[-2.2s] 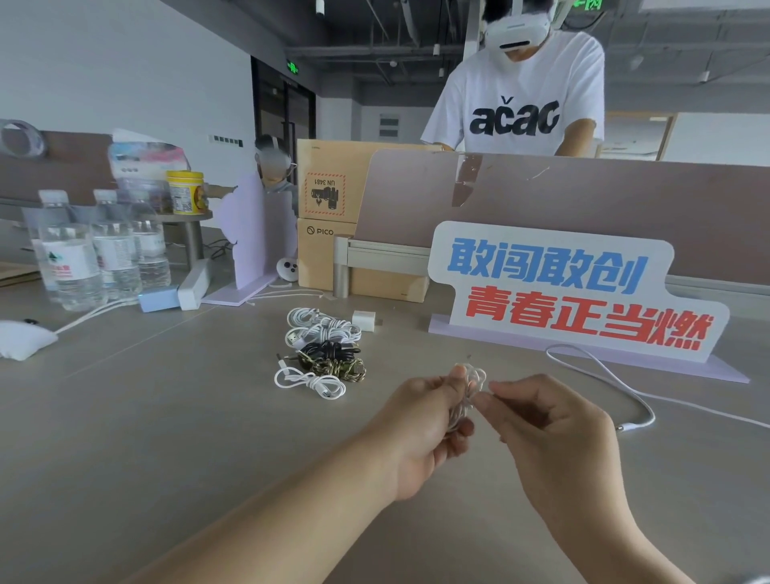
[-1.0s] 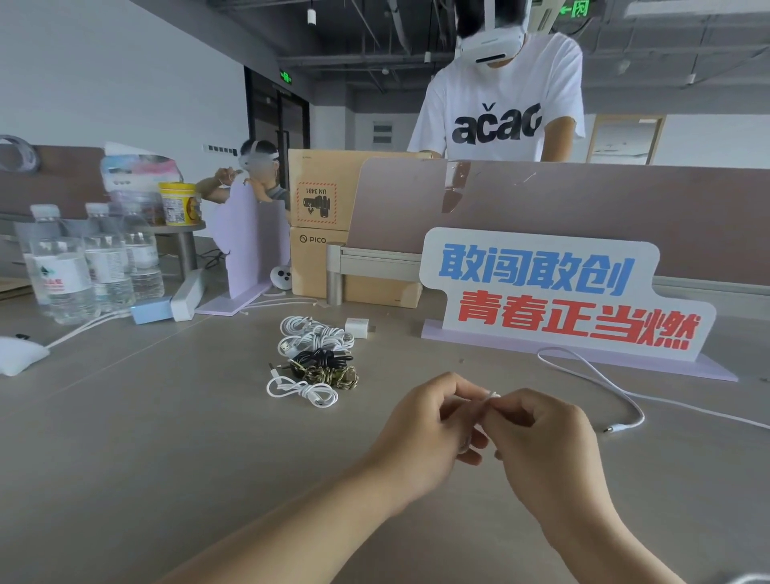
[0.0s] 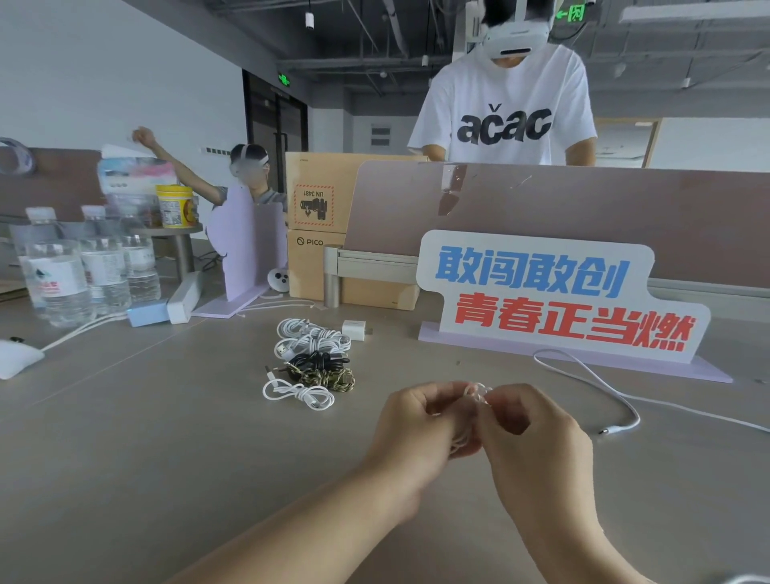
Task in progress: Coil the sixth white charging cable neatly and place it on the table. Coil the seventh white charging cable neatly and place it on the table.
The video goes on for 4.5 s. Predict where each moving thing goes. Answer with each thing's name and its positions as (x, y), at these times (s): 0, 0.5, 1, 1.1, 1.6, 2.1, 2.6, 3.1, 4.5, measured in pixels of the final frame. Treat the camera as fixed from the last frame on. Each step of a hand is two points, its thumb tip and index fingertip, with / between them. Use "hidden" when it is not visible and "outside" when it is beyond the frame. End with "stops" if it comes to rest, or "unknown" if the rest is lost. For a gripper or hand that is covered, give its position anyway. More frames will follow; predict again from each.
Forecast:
thin white charging cable: (470, 412) (462, 408) (458, 414) (460, 411) (464, 405) (470, 417) (468, 405) (390, 399) (288, 401)
white charging cable: (626, 396) (626, 396) (626, 396) (626, 396) (626, 396) (626, 396) (626, 396) (626, 396) outside
left hand: (481, 392)/(492, 392) (476, 379)/(485, 383) (471, 389)/(477, 387) (472, 394)/(477, 393) (474, 379)/(488, 381) (478, 397)/(484, 406) (467, 384)/(479, 386) (404, 385)/(394, 373) (575, 488)/(586, 489)
right hand: (478, 402)/(471, 408) (476, 414)/(461, 408) (478, 419)/(449, 411) (473, 421)/(446, 419) (472, 391)/(471, 397) (478, 406)/(480, 414) (470, 387)/(478, 373) (399, 391)/(410, 414) (651, 483)/(649, 511)

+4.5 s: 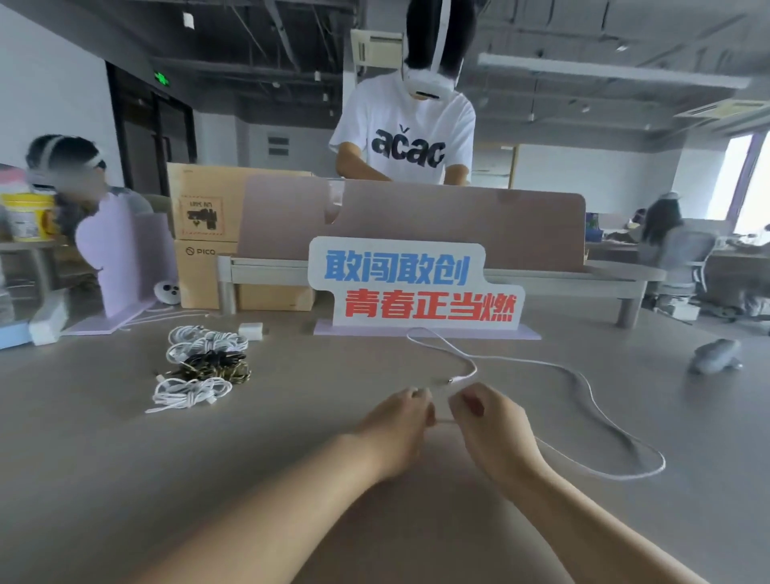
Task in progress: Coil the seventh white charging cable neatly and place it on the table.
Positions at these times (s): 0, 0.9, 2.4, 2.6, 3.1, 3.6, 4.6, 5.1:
white charging cable: (590, 415) (441, 401) (438, 367) (371, 370) (327, 346) (330, 394) (340, 393) (329, 354)
left hand: (420, 416)/(428, 416) (265, 325)/(278, 336) (255, 327)/(279, 343) (302, 345)/(307, 377) (303, 334)/(333, 357) (305, 329)/(315, 373) (366, 378)/(362, 418) (328, 324)/(336, 355)
right hand: (461, 399)/(461, 418) (320, 374)/(348, 397) (348, 371)/(353, 383) (330, 373)/(349, 370) (360, 356)/(358, 373) (336, 373)/(348, 374) (342, 367)/(350, 373) (344, 352)/(347, 382)

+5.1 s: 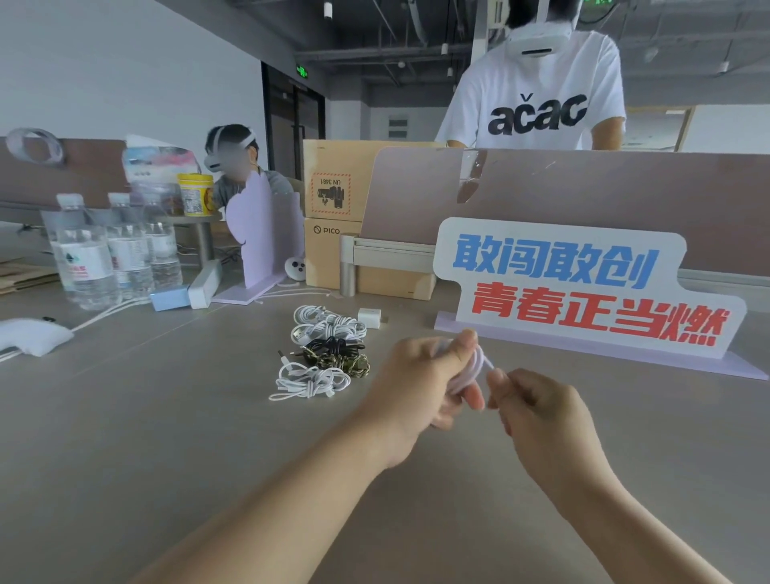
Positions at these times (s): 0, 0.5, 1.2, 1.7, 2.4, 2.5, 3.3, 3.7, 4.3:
white charging cable: (467, 367) (425, 370) (477, 396) (421, 359) (481, 427) (487, 432) (430, 362) (446, 356) (460, 397)
left hand: (477, 333)/(485, 376) (416, 337)/(414, 385) (467, 357)/(479, 331) (428, 333)/(435, 336) (498, 354)/(507, 409) (520, 385)/(513, 398) (438, 333)/(447, 358) (437, 353)/(454, 361) (456, 375)/(480, 393)
right hand: (491, 370)/(492, 411) (433, 421)/(473, 462) (499, 376)/(505, 415) (446, 418)/(436, 442) (490, 383)/(505, 394) (492, 373)/(508, 394) (455, 417)/(460, 449) (471, 400)/(510, 439) (452, 438)/(485, 452)

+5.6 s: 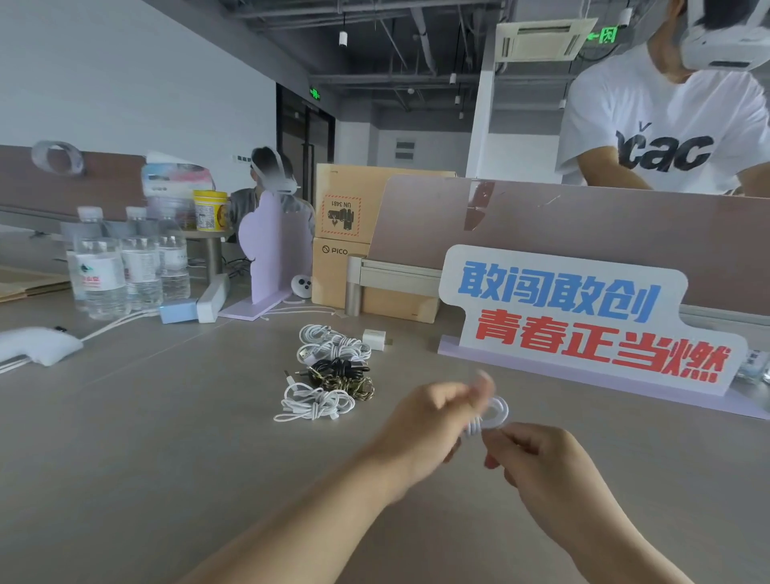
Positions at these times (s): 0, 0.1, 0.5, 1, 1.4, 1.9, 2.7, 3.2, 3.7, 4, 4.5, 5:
white charging cable: (485, 415) (476, 414) (422, 378) (487, 464) (523, 451) (450, 399) (470, 387) (477, 399) (483, 393) (496, 399) (498, 402) (496, 413)
left hand: (492, 371)/(495, 423) (507, 407)/(491, 439) (426, 349)/(426, 370) (494, 410)/(467, 485) (523, 421)/(530, 394) (458, 380)/(464, 401) (472, 362)/(483, 386) (475, 359)/(496, 390) (467, 358)/(502, 387) (486, 371)/(505, 386) (495, 378)/(510, 385) (494, 380)/(511, 390)
right hand: (485, 424)/(488, 473) (480, 431)/(485, 479) (457, 428)/(466, 472) (494, 438)/(513, 444) (509, 420)/(511, 457) (480, 425)/(492, 453) (487, 413)/(485, 455) (497, 405)/(495, 397) (522, 382)/(520, 395) (513, 400)/(503, 417) (500, 400)/(494, 416) (513, 406)/(503, 410)

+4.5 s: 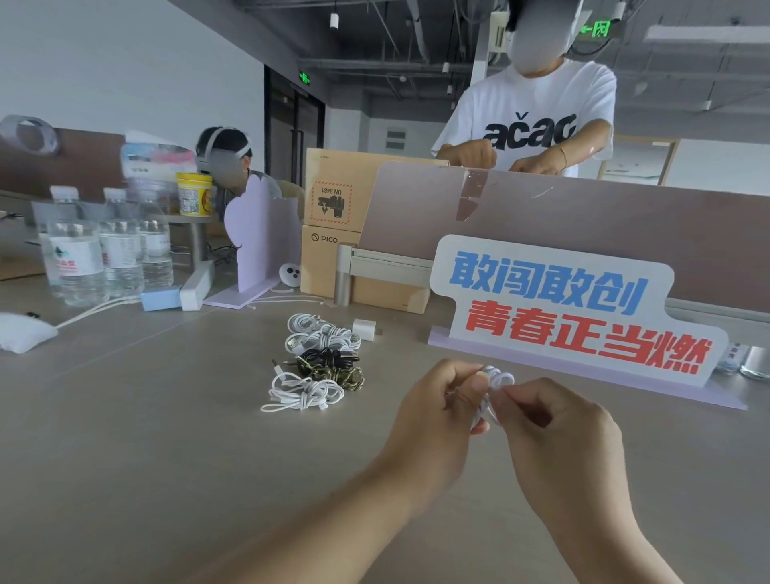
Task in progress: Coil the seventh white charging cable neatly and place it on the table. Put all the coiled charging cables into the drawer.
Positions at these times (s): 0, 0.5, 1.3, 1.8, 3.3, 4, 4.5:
white charging cable: (491, 393) (488, 403) (487, 404) (484, 411) (311, 411) (300, 389) hidden
bunch of coiled charging cables: (319, 361) (319, 361) (319, 361) (319, 361) (319, 361) (319, 360) (325, 383)
left hand: (488, 368)/(502, 375) (487, 371)/(503, 380) (479, 375)/(510, 382) (491, 372)/(519, 401) (285, 412)/(266, 361) (332, 401)/(281, 324) (290, 385)/(277, 337)
right hand: (493, 390)/(487, 406) (505, 396)/(495, 400) (515, 406)/(501, 381) (499, 380)/(488, 377) (323, 411)/(323, 406) (331, 296)/(331, 289) (353, 336)/(357, 343)

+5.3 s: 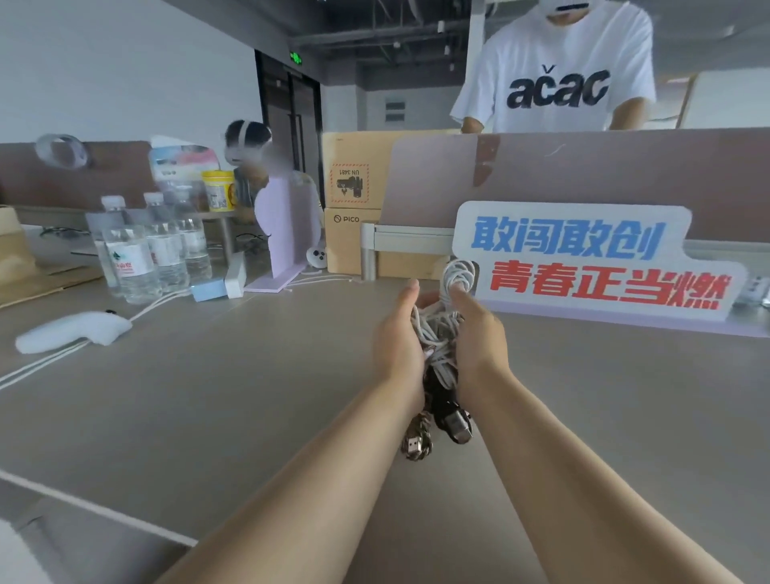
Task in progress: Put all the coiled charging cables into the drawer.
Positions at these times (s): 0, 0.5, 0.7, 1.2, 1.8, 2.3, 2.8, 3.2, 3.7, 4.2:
bunch of coiled charging cables: (439, 355) (765, 370) outside outside outside outside outside outside outside outside
left hand: (426, 275)/(450, 300) outside outside outside outside unknown
right hand: (443, 289)/(425, 302) outside/(751, 285) outside outside outside unknown

